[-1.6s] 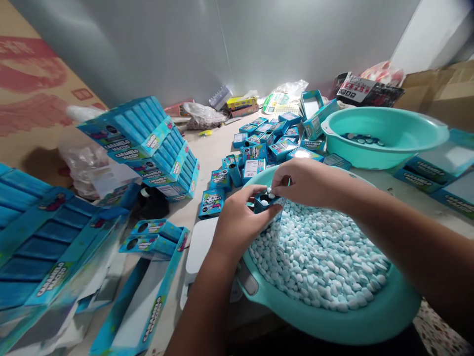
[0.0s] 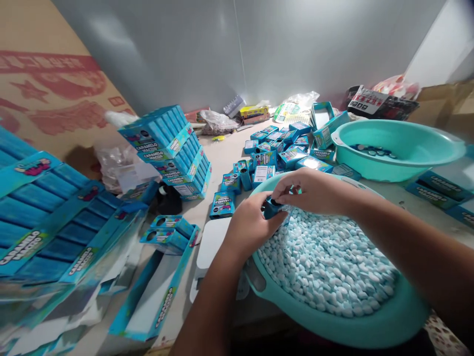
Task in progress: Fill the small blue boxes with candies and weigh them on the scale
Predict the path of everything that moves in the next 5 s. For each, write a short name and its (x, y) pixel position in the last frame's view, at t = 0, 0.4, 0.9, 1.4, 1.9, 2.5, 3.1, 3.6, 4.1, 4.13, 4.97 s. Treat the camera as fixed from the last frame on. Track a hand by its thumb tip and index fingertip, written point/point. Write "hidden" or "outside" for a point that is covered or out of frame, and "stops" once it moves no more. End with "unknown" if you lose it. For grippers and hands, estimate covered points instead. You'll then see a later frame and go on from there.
small blue candy box: (273, 208) (267, 193) (217, 225) stops
left hand: (287, 212)/(282, 196) (261, 194)/(249, 174) (210, 224)/(199, 220) (196, 199)/(196, 207) (198, 202)/(201, 215) (214, 212)/(210, 208) (204, 205)/(202, 208) (201, 202)/(197, 213) (202, 202)/(199, 212) (202, 203)/(200, 211) (203, 208)/(201, 212)
right hand: (280, 199)/(273, 202) (287, 180)/(283, 182) (282, 243)/(273, 211) (288, 231)/(282, 222) (280, 214)/(281, 212) (280, 209)/(281, 208) (281, 208)/(279, 208) (277, 204)/(293, 209) (278, 199)/(287, 205) (278, 198)/(287, 205) (276, 202)/(288, 206)

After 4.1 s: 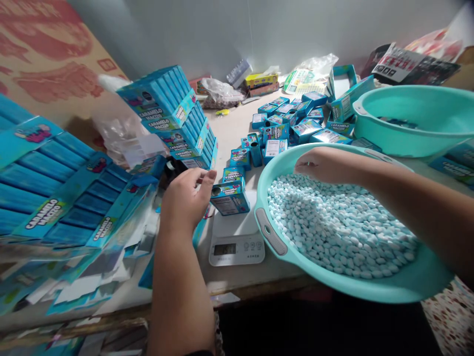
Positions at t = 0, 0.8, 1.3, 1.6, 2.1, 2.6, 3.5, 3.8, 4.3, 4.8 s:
small blue candy box: (230, 198) (230, 198) (230, 197) (251, 166) (258, 168) (249, 168) (233, 200) (227, 202) (228, 206) (228, 206)
left hand: (217, 172)/(213, 182) (218, 177)/(214, 184) (224, 206)/(223, 192) (246, 180)/(248, 160) (254, 190)/(275, 183) (251, 193)/(272, 186) (229, 208)/(227, 186) (229, 209)/(225, 189) (200, 170)/(194, 159) (184, 168)/(178, 158)
right hand: (294, 170)/(302, 178) (291, 175)/(304, 179) (289, 179)/(299, 181) (285, 164)/(302, 174) (281, 173)/(290, 178) (293, 174)/(287, 178) (294, 190)/(289, 191) (280, 187)/(288, 190) (286, 208)/(288, 192) (291, 196)/(289, 193)

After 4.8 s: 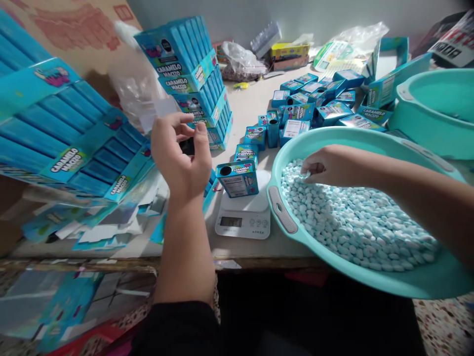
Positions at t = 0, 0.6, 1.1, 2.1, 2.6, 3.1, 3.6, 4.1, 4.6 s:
left hand: (203, 128)/(197, 118) (210, 129)/(209, 126) (212, 130)/(212, 130) (192, 125)/(196, 124) (216, 157)/(214, 164) (219, 168)/(225, 167) (218, 164)/(221, 169) (183, 145)/(193, 148) (190, 146)/(199, 145)
right hand: (306, 180)/(304, 178) (307, 169)/(301, 170) (303, 159)/(301, 160) (224, 168)/(212, 167) (303, 190)/(298, 179) (306, 191)/(311, 192) (296, 171)/(306, 174) unknown

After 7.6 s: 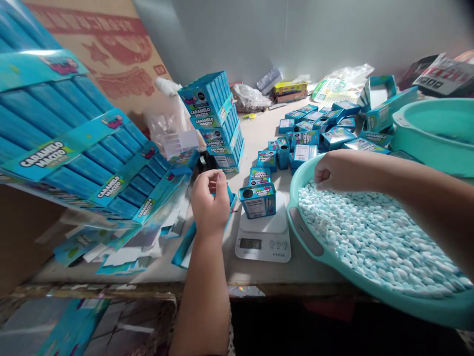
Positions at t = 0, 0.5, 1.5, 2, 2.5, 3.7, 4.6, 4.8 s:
left hand: (222, 174)/(224, 174) (222, 174)/(225, 174) (222, 173)/(224, 173) (226, 175)/(227, 174) (224, 175)/(228, 175) (224, 174)/(225, 172) (282, 201)/(265, 184) (270, 214)/(261, 195)
right hand: (321, 184)/(323, 188) (253, 187)/(257, 195) unknown

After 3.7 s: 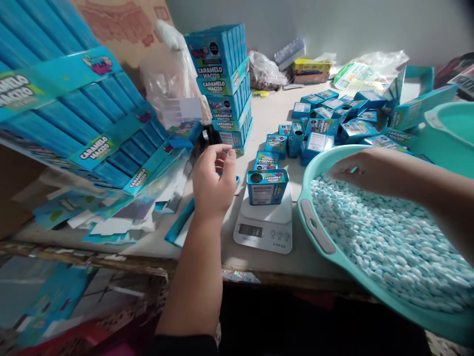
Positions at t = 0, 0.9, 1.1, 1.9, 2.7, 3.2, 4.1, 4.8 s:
small blue candy box: (267, 187) (277, 184) (272, 189) (215, 191) (211, 185) stops
small blue candy box: (266, 162) (266, 162) (266, 162) (266, 162) (272, 161) (297, 173) (356, 160) (356, 166)
left hand: (233, 151)/(233, 150) (293, 191)/(276, 169) (277, 203)/(270, 181) (210, 198)/(219, 180) (284, 162)/(263, 151) (324, 146)/(299, 144) (372, 176)/(352, 159) (357, 177)/(350, 160)

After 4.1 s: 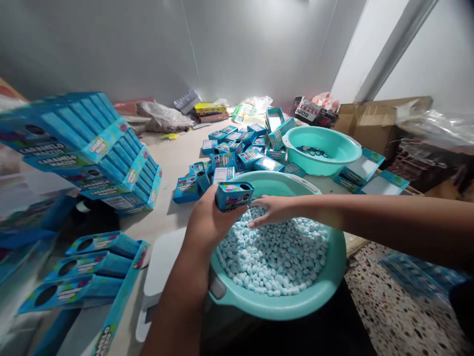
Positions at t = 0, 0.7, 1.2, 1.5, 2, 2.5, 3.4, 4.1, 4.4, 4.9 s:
small blue candy box: (234, 196) (240, 199) (245, 205) (245, 205) (238, 199) (239, 199) (252, 208) (250, 207) (251, 208) (256, 211)
handful of pale blue candies: hidden hidden hidden hidden (259, 226) (273, 193) (261, 183) (262, 188) (261, 190) (263, 184)
left hand: (247, 205)/(234, 195) (241, 209)/(234, 195) (243, 213)/(239, 198) (242, 214)/(238, 200) (243, 209)/(228, 191) (241, 213)/(235, 186) (248, 224)/(246, 199) (248, 223)/(244, 197) (247, 223)/(245, 198) (249, 223)/(248, 200)
right hand: (250, 231)/(250, 207) (244, 265)/(239, 239) (265, 251)/(256, 217) (280, 283)/(261, 232) (265, 242)/(248, 224) (256, 201)/(262, 192) (251, 162)/(258, 162) (253, 165)/(254, 169) (260, 155)/(253, 170) (258, 153)/(258, 174)

